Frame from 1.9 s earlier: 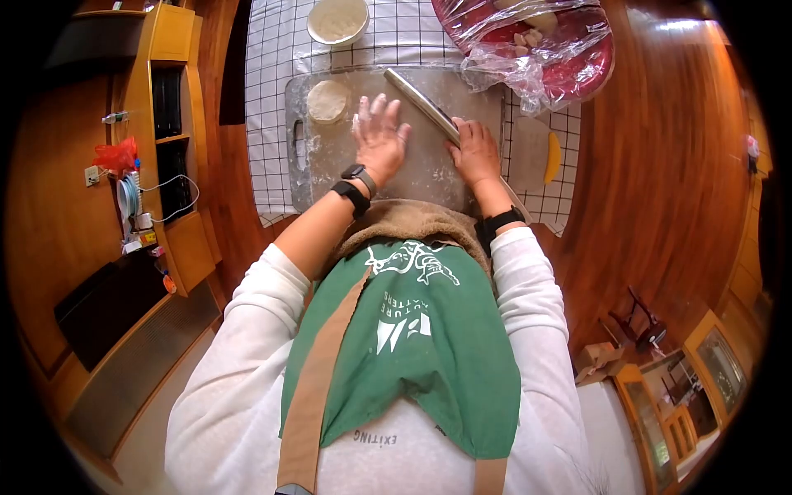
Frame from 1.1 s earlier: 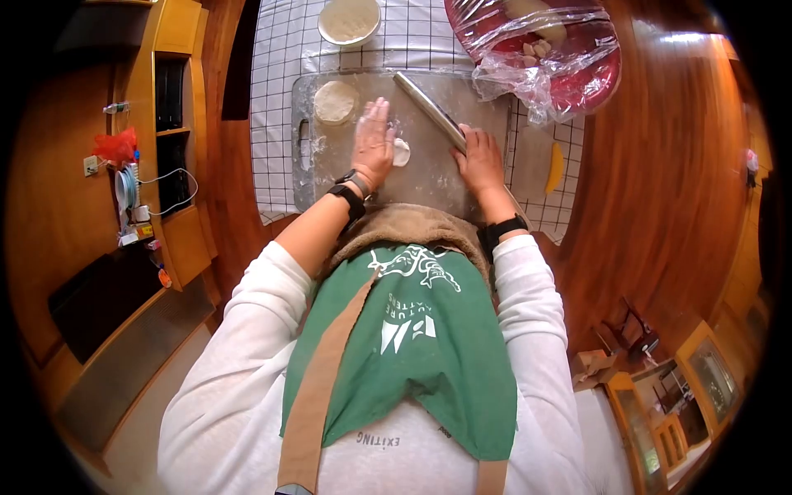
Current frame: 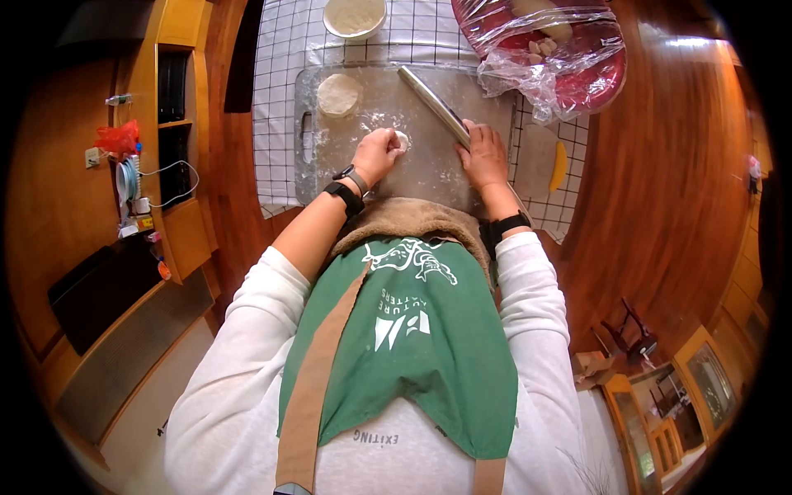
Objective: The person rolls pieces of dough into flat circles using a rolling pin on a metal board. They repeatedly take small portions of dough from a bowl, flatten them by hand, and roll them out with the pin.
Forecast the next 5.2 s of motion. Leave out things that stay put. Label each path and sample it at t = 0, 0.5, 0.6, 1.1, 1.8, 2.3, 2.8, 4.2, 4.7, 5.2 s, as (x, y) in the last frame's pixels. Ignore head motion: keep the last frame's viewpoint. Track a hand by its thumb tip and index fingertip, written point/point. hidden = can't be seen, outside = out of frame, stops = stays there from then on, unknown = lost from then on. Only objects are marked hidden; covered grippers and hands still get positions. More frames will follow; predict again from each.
metal rolling pin: (470, 140) (471, 139) (472, 141) (472, 141) (440, 149) (440, 170) (431, 182) (451, 173) (444, 176) (440, 182)
small piece of dough: (398, 142) (402, 143) (402, 144) (412, 157) (410, 154) (414, 159) (391, 126) (409, 154) stops
left hand: (401, 147)/(396, 141) (409, 132)/(397, 128) (409, 131)/(397, 127) (401, 148)/(403, 138) (383, 113)/(374, 88) (414, 160)/(416, 145) (390, 129)/(391, 123) (404, 134)/(409, 114) (394, 145)/(388, 138) (386, 170)/(385, 140)
right hand: (459, 143)/(465, 118) (459, 142)/(466, 118) (459, 143)/(465, 118) (460, 145)/(467, 121) (431, 137)/(441, 109) (450, 176)/(440, 158) (445, 185)/(435, 168) (452, 176)/(448, 159) (448, 181)/(441, 160) (431, 196)/(434, 157)

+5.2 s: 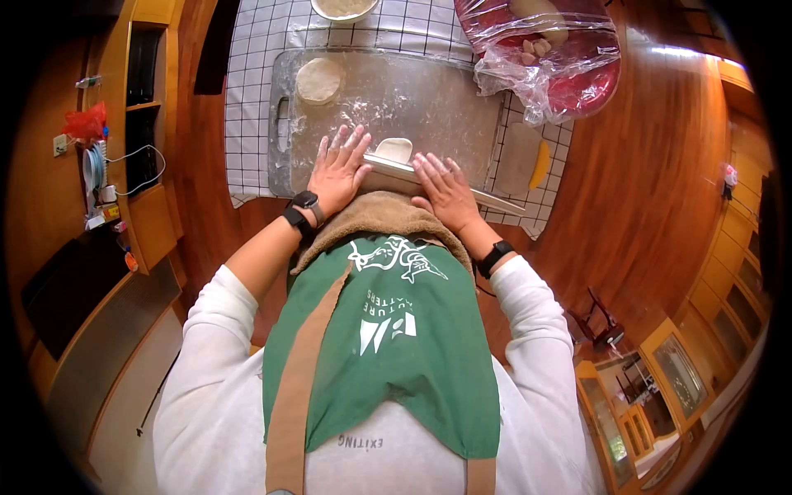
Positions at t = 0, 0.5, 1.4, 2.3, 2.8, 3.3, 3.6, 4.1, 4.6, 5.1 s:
metal rolling pin: (423, 177) (448, 145) (464, 138) (461, 136) (460, 135) (460, 136) (418, 144) (413, 134) (408, 147) (410, 158)
small piece of dough: (394, 152) (397, 152) (368, 110) (392, 118) (394, 118) (390, 122) (390, 122) (393, 119) (396, 125) (389, 126)
left hand: (367, 162)/(368, 130) (383, 149)/(385, 131) (362, 124)/(369, 114) (398, 145)/(402, 110) (401, 135)/(405, 104) (381, 139)/(383, 102) (367, 105)/(371, 89) (388, 105)/(388, 99) (398, 111)/(396, 107) (387, 112)/(383, 109)
right hand: (412, 191)/(418, 151) (438, 155)/(442, 132) (450, 140)/(460, 117) (450, 138)/(460, 116) (450, 137)/(460, 116) (450, 140)/(459, 118) (408, 150)/(404, 128) (413, 116)/(421, 84) (403, 125)/(417, 92) (410, 167)/(414, 147)

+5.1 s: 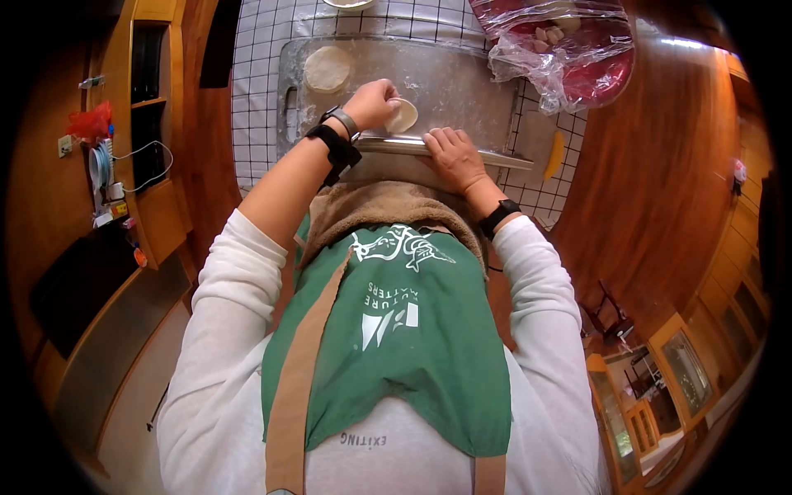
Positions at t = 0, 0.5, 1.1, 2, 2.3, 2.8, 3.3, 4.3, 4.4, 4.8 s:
metal rolling pin: (423, 147) (420, 131) (419, 151) (419, 132) (417, 139) (416, 149) (414, 132) (416, 135) (414, 148) (414, 152)
right hand: (423, 156)/(427, 136) (416, 111)/(427, 89) (419, 156)/(422, 141) (409, 135)/(417, 115) (415, 121)/(423, 93) (413, 158)/(424, 140) (414, 108)/(427, 95) (419, 111)/(432, 100) (414, 129)/(425, 115) (412, 152)/(424, 135)

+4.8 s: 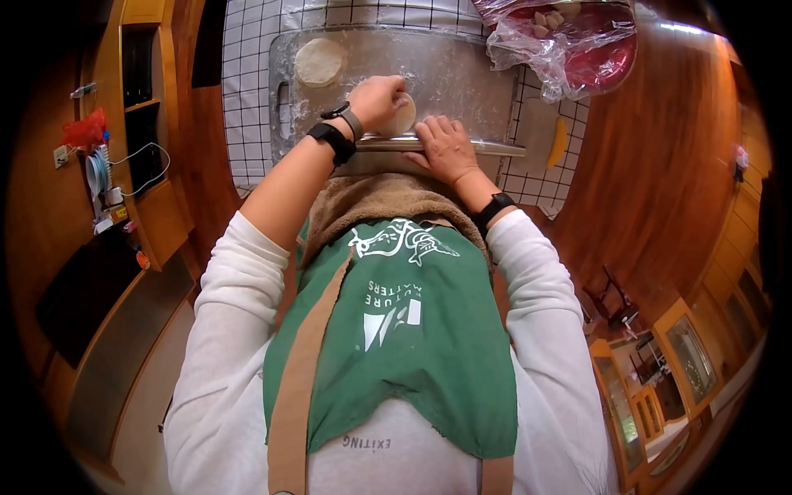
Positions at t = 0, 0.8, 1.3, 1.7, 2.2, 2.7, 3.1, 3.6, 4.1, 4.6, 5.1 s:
metal rolling pin: (412, 144) (409, 123) (411, 143) (404, 138) (407, 146) (402, 128) (399, 135) (405, 140) (399, 122) (397, 134) (402, 141)
left hand: (406, 99)/(402, 88) (402, 104)/(391, 97) (392, 108)/(389, 99) (399, 100)/(390, 94) (397, 101)/(389, 92) (392, 110)/(381, 105) (396, 107)/(391, 103) (389, 111)/(383, 102) (399, 100)/(389, 92) (390, 98)/(382, 90) (394, 108)/(385, 97)
right hand: (410, 144)/(422, 126) (412, 88)/(428, 72) (421, 152)/(424, 132) (413, 122)/(422, 106) (418, 156)/(425, 136) (409, 102)/(422, 85) (400, 122)/(419, 100) (425, 145)/(427, 129) (414, 91)/(426, 76) (408, 135)/(419, 115) (427, 145)/(427, 131)

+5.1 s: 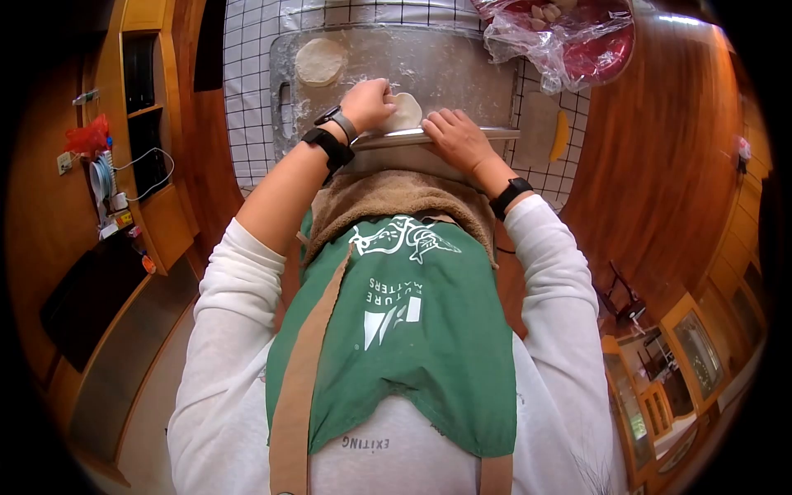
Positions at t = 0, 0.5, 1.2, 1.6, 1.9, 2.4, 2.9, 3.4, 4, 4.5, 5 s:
metal rolling pin: (403, 137) (399, 121) (405, 134) (399, 128) (398, 135) (400, 132) (400, 124) (397, 114) (396, 127) (394, 123) (401, 140)
left hand: (394, 105)/(385, 95) (404, 95)/(391, 85) (395, 103)/(388, 93) (405, 96)/(392, 87) (409, 99)/(402, 86) (396, 110)/(397, 103) (394, 98)/(393, 89) (404, 91)/(398, 80) (391, 100)/(386, 89) (406, 100)/(401, 90) (387, 108)/(375, 101)
right hand: (428, 141)/(428, 127) (414, 93)/(425, 78) (425, 136)/(426, 120) (418, 103)/(426, 90) (411, 134)/(425, 115) (420, 136)/(421, 118) (419, 127)/(426, 111) (414, 95)/(426, 80) (411, 121)/(417, 103) (408, 116)/(421, 93) (432, 142)/(432, 126)

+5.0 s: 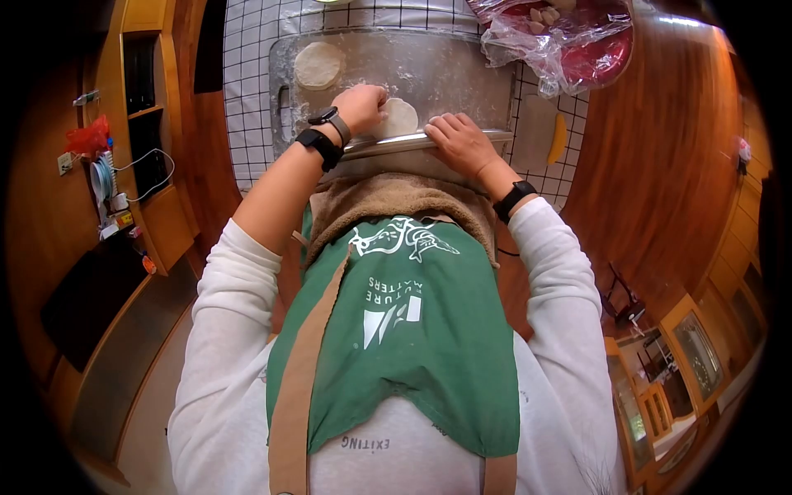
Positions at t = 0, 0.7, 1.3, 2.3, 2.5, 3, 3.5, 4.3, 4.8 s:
metal rolling pin: (398, 144) (391, 134) (391, 124) (390, 154) (387, 148) (401, 149) stops
small piece of dough: (396, 119) (401, 117) (396, 108) (382, 105) (367, 77) (374, 89) (370, 55) (385, 68) (387, 67)
left hand: (385, 112)/(374, 105) (403, 106)/(395, 98) (386, 103)/(377, 95) (377, 98)/(374, 96) (359, 92)/(362, 76) (370, 86)/(355, 73) (366, 73)/(368, 64) (375, 49)/(371, 37) (391, 59)/(389, 48)
right hand: (430, 146)/(429, 130) (409, 112)/(429, 102) (412, 126)/(418, 108) (430, 152)/(430, 131) (427, 152)/(428, 128) (446, 161)/(444, 133) stops

